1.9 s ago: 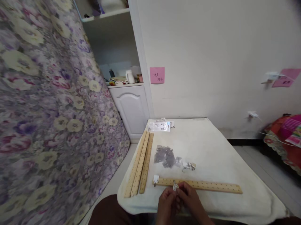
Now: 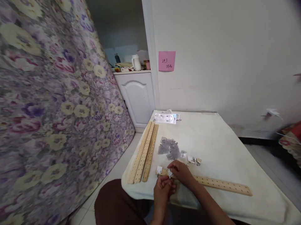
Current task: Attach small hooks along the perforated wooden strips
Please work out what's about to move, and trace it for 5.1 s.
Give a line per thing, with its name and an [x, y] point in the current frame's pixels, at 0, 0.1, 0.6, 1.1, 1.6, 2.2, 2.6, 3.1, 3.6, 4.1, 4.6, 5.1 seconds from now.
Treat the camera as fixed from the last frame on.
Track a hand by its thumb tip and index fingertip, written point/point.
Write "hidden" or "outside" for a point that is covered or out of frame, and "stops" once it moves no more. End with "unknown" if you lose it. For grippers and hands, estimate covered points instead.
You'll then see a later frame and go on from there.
left hand: [173, 179]/[168, 178] [173, 180]/[168, 178] [173, 181]/[169, 177] [172, 184]/[172, 173] [172, 183]/[172, 173] [172, 184]/[171, 174] [171, 182]/[171, 173] [172, 182]/[171, 174] [171, 182]/[171, 173] [171, 181]/[170, 176] [172, 183]/[172, 184] [172, 180]/[173, 183]

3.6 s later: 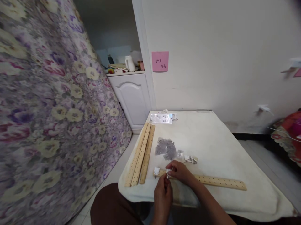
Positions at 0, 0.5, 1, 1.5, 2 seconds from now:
left hand: [169, 183]/[168, 174] [169, 182]/[168, 177] [170, 184]/[170, 185] stops

